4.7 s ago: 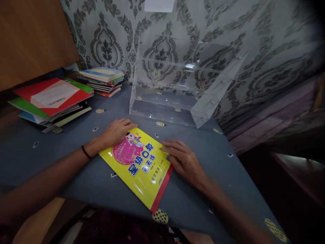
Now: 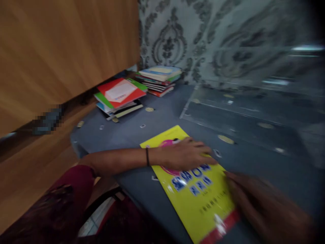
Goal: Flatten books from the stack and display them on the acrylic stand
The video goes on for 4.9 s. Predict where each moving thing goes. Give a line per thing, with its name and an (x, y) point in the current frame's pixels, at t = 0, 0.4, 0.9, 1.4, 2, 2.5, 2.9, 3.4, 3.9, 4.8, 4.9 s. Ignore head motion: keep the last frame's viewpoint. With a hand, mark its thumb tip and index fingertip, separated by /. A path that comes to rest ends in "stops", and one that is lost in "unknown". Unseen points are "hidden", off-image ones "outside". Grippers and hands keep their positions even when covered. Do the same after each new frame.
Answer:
yellow workbook: (189, 178) (187, 176) (190, 176) (190, 175) (250, 175) (255, 153) (215, 170) (199, 169) (197, 167) (191, 165) (191, 165)
left hand: (204, 164)/(216, 164) (202, 159)/(209, 161) (158, 184)/(196, 179) (158, 177)/(195, 184) (198, 155)/(231, 148) (269, 141)/(224, 124) (206, 152)/(189, 134) (177, 139)/(174, 125) (207, 155)/(214, 144) (206, 156)/(212, 146) (200, 152)/(204, 144)
right hand: (230, 187)/(220, 177) (236, 183)/(223, 176) (234, 183)/(218, 174) (232, 182)/(220, 176) outside/(278, 180) (298, 218)/(239, 183) (258, 206)/(220, 173) (253, 204)/(214, 175) (236, 196)/(222, 193) (216, 153)/(207, 144) (216, 153)/(207, 147)

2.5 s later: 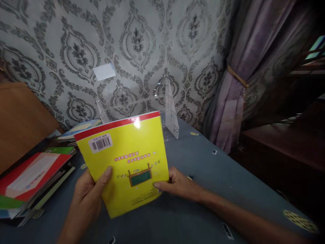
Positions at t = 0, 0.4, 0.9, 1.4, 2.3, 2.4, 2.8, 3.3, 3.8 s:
yellow workbook: (128, 166) (135, 186) (133, 192) stops
left hand: (112, 165)/(112, 158) (119, 180)/(115, 170) (112, 180)/(108, 168) (136, 174)/(137, 163) (136, 175)/(138, 164) (132, 175)/(134, 166) (111, 178)/(113, 176) (109, 178)/(112, 176) (109, 178)/(111, 179)
right hand: (153, 187)/(143, 185) (151, 193)/(142, 184) (149, 195)/(142, 187) (147, 195)/(151, 197) (140, 168)/(134, 165) (140, 168)/(135, 167) (136, 169)/(133, 168) (110, 173)/(105, 171) (121, 176)/(116, 167)

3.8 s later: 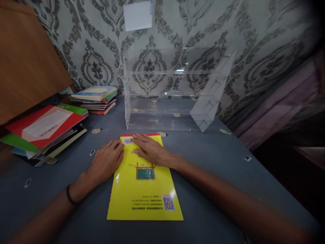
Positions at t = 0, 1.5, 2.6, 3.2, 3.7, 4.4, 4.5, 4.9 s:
left hand: (122, 151)/(123, 152) (140, 143)/(139, 144) (155, 170)/(168, 174) (164, 230)/(181, 222) (107, 167)/(125, 162) (122, 172)/(132, 178) (122, 175)/(132, 179) (122, 167)/(132, 163)
right hand: (134, 152)/(130, 142) (165, 141)/(157, 135) (166, 142)/(158, 135) (162, 146)/(155, 143) (162, 164)/(153, 158) (167, 166)/(158, 158) (167, 165)/(157, 158) (169, 165)/(160, 158)

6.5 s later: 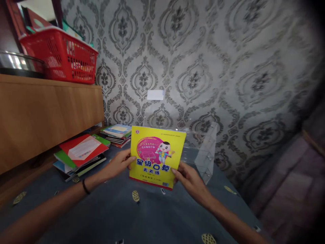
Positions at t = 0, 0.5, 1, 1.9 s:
yellow workbook: (155, 158) (174, 81) (170, 88) (165, 104)
left hand: (138, 157)/(140, 157) (153, 90)/(156, 90) (154, 95)/(156, 93) (152, 106)/(153, 106)
right hand: (169, 168)/(164, 163) (186, 94)/(185, 90) (180, 98)/(181, 94) unknown

